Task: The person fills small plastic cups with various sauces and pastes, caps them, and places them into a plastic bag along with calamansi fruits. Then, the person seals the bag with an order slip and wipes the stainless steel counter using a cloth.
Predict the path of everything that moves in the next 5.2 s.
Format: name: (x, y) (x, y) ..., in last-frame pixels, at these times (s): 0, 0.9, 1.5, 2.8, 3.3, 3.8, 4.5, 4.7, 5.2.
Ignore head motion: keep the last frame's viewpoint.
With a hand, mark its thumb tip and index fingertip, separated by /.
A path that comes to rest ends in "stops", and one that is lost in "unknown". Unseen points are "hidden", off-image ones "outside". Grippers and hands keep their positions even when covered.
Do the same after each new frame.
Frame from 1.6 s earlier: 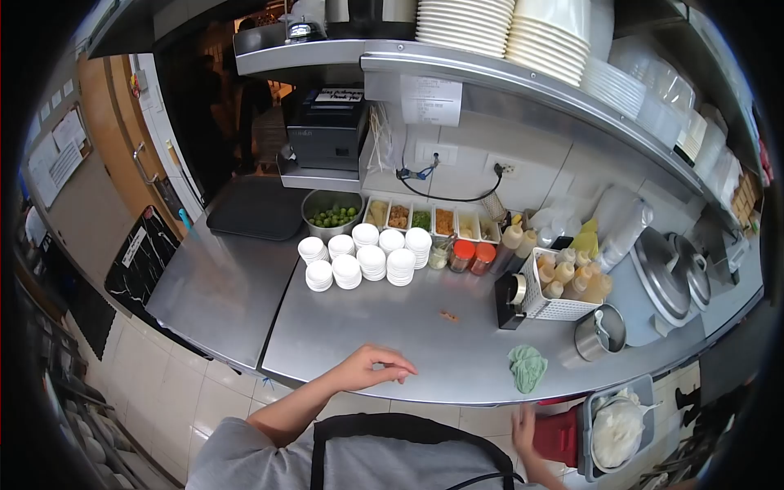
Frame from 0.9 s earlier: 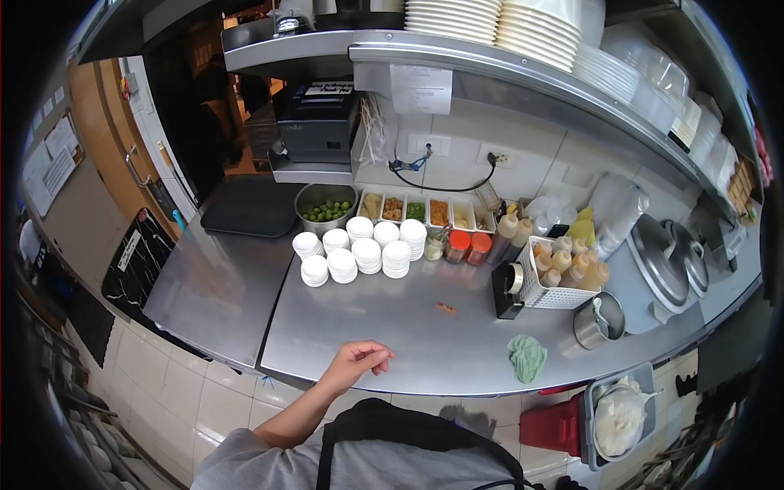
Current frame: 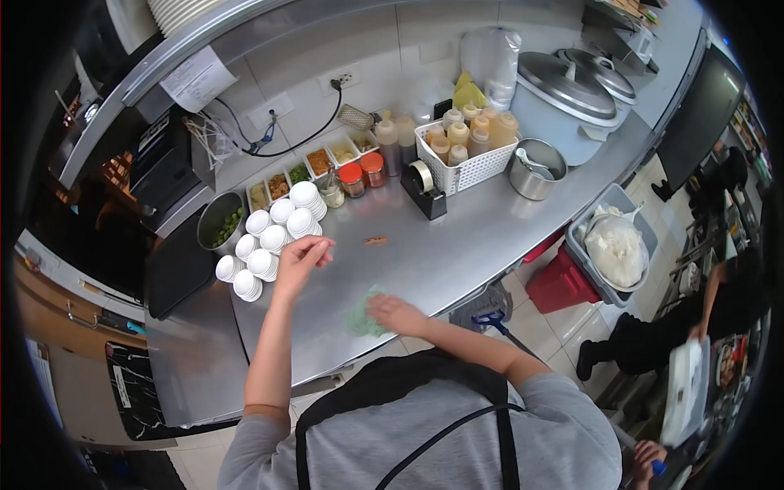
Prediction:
green cloth: (365, 315) (511, 212) stops
small orange scrap: (375, 240) (366, 200) stops
stack of clear lidded cups: hidden hidden hidden (402, 185) (363, 275) (359, 279) (361, 281) (354, 280) (353, 276)
left hand: (325, 244)/(332, 244) (360, 191)/(354, 187) (208, 158)/(201, 161) (216, 149)/(189, 144) (362, 282)/(357, 265) (350, 293)/(346, 283) (359, 289)/(355, 278) (362, 288)/(345, 270) (358, 288)/(347, 271)
right hand: (379, 325)/(368, 312) (429, 87)/(431, 85) (414, 84)/(413, 73) (402, 195)/(397, 172) (371, 282)/(358, 265) (366, 276)/(357, 256) (370, 285)/(358, 270) (368, 281)/(356, 265) (363, 277)/(353, 265)

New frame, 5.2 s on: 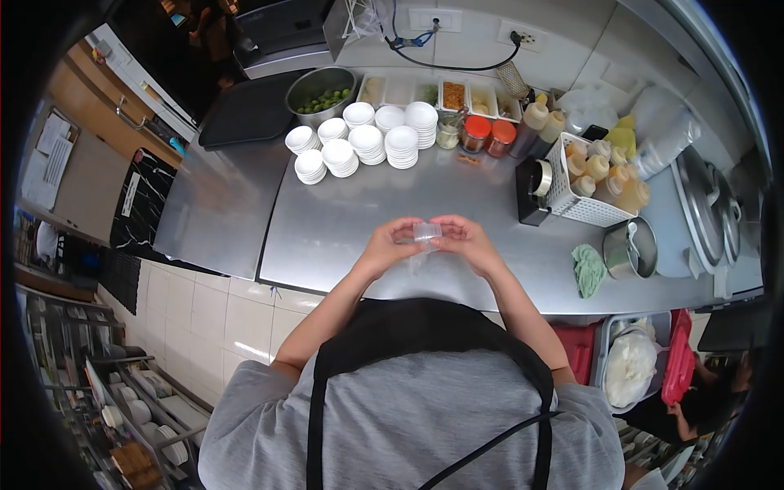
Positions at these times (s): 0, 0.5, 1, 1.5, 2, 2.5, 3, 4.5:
stack of clear lidded cups: (425, 232) (420, 236) (427, 237) (428, 242) (438, 236) (449, 225) (433, 235) (419, 243)
left hand: (422, 247)/(422, 223) (423, 248)/(419, 221) (427, 250)/(426, 221) (433, 256)/(434, 229) (430, 247)/(432, 223) (438, 240)/(442, 209) (426, 222)/(434, 209) (413, 237)/(418, 227)
right hand: (435, 241)/(432, 221) (430, 244)/(430, 219) (432, 245)/(434, 221) (438, 252)/(438, 235) (439, 248)/(441, 226) (457, 237)/(455, 214) (444, 242)/(434, 217) (434, 234)/(437, 230)

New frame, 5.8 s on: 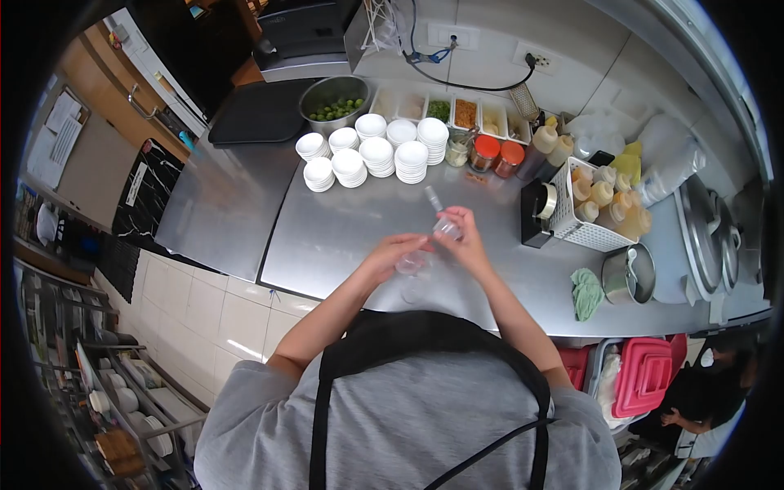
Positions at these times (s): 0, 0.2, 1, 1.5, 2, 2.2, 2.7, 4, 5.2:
stack of clear lidded cups: (412, 261) (417, 258) (409, 262) (393, 248) (415, 255) (421, 253) (431, 249) (478, 189) hidden
clear hinged-lid sauce cup: (445, 230) (444, 236) (438, 248) (422, 232) (410, 217) stops
clear hinged-lid sauce cup: (448, 228) (447, 237) (444, 250) (462, 226) (484, 214) stops
left hand: (422, 236)/(427, 243) (437, 239)/(440, 239) (431, 254)/(435, 245) (413, 231)/(412, 229) (413, 220)/(426, 233) (421, 230)/(431, 235) (429, 237)/(437, 234) (450, 150)/(446, 135) (400, 217)/(391, 207)
right hand: (435, 236)/(448, 213) (432, 241)/(442, 221) (448, 244)/(449, 243) (472, 224)/(472, 222) (428, 245)/(427, 239) (434, 241)/(436, 238) (440, 241)/(447, 238) (485, 199)/(497, 186) (582, 125)/(588, 104)

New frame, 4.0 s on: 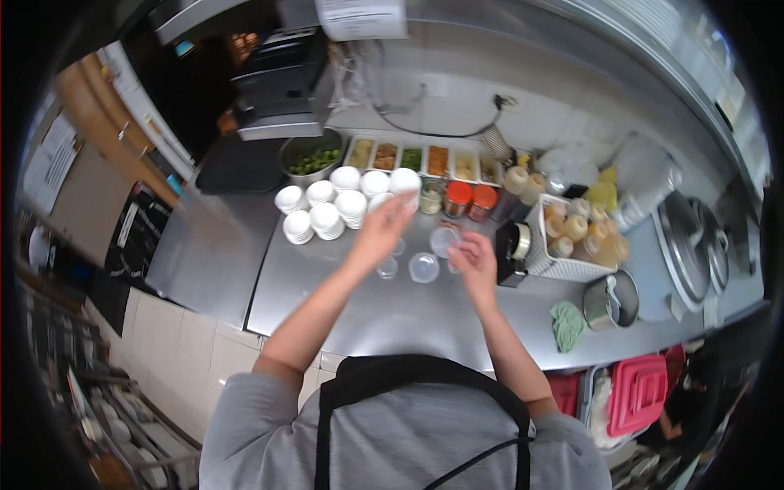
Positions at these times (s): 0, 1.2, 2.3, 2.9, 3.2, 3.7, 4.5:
clear hinged-lid sauce cup: (387, 267) (387, 267) (381, 256) (386, 274) (389, 268) (424, 247) (430, 252)
red sauce squeeze bottle: hidden hidden (595, 235) (598, 233) (609, 224) (529, 199) (503, 227)
left hand: (411, 210)/(410, 193) (374, 270)/(366, 260) (373, 243)/(381, 240) (378, 257)/(388, 259) (375, 250)/(389, 254) (404, 230)/(422, 234) (410, 230)/(427, 236)
right hand: (451, 251)/(463, 237) (554, 160)/(559, 137) (610, 219)/(618, 215) (591, 233)/(601, 227) (610, 217)/(630, 199) (527, 227)/(543, 182) (504, 235)/(475, 223)

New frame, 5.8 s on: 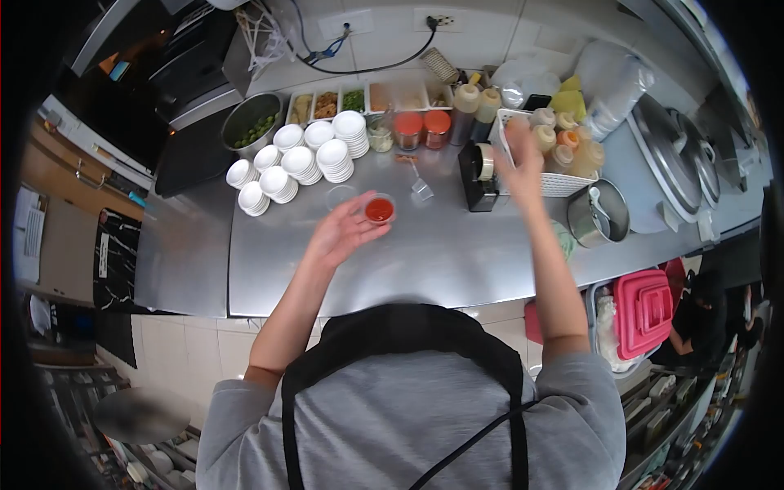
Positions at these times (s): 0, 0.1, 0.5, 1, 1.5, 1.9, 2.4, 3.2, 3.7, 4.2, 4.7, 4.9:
clear hinged-lid sauce cup: (379, 209) (389, 211) (395, 210) (391, 211) (392, 220) (357, 229) hidden hidden hidden hidden hidden hidden
clear hinged-lid sauce cup: (421, 191) (421, 191) (421, 191) (421, 191) (421, 191) (423, 190) (387, 213) (369, 217) (350, 228) (358, 224) (362, 211) (367, 205)
orange sauce squeeze bottle: (543, 138) (543, 138) (543, 138) (543, 138) (543, 138) (543, 138) (543, 138) (577, 80) (505, 105) (425, 204) (412, 194) (429, 171)
left hand: (354, 196)/(376, 196) (363, 196)/(382, 194) (356, 201)/(378, 203) (384, 204)/(389, 207) (389, 217)/(386, 209) (357, 226)/(357, 223) (371, 192)/(384, 198) (350, 200)/(365, 203) (326, 217)/(344, 216) (333, 215)/(353, 213) (335, 203)/(354, 199) (340, 197)/(359, 194)
right hand: (489, 152)/(508, 128) (415, 213)/(428, 167) (392, 225)/(401, 176) (393, 216)/(393, 202) (390, 213)/(390, 213) (423, 188)/(430, 185) (462, 149)/(461, 126) (577, 75)/(609, 52) (538, 122)/(523, 112) (422, 206)/(432, 175) (416, 209)/(413, 171) (429, 187)/(393, 165)

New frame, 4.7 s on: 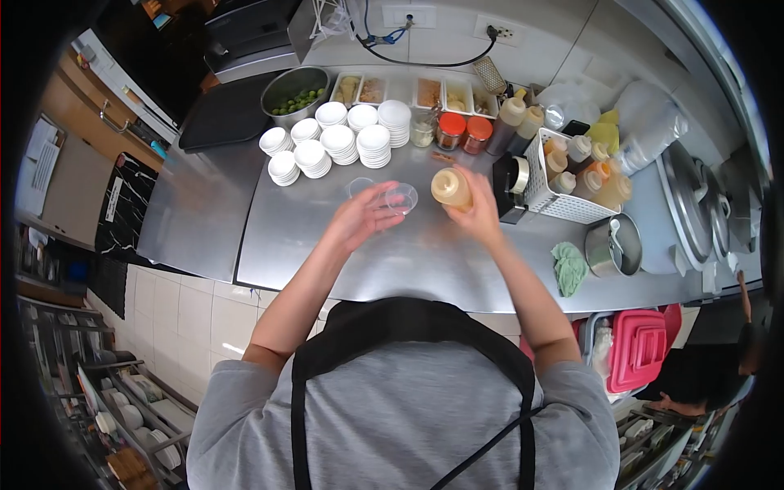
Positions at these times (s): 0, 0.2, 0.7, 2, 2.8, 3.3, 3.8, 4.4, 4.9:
clear hinged-lid sauce cup: (401, 198) (407, 194) (418, 192) (424, 193) (423, 206) (432, 207) (423, 209) (422, 226) (422, 228)
orange sauce squeeze bottle: (453, 191) (479, 172) (490, 154) (608, 147) (576, 163) stops
left hand: (378, 185)/(395, 185) (385, 180)/(402, 181) (394, 176)/(411, 177) (399, 179)/(419, 180) (400, 192)/(416, 185) (398, 195)/(417, 204) (416, 207)/(418, 208) (420, 223)/(418, 220) (386, 229)/(390, 208)
right hand: (452, 207)/(457, 170) (472, 188)/(445, 159) (482, 168)/(446, 158) (618, 132)/(634, 133) (431, 226)/(451, 167) (428, 221)/(453, 171) (418, 221)/(436, 181) (425, 221)/(426, 224) (437, 197)/(444, 188)

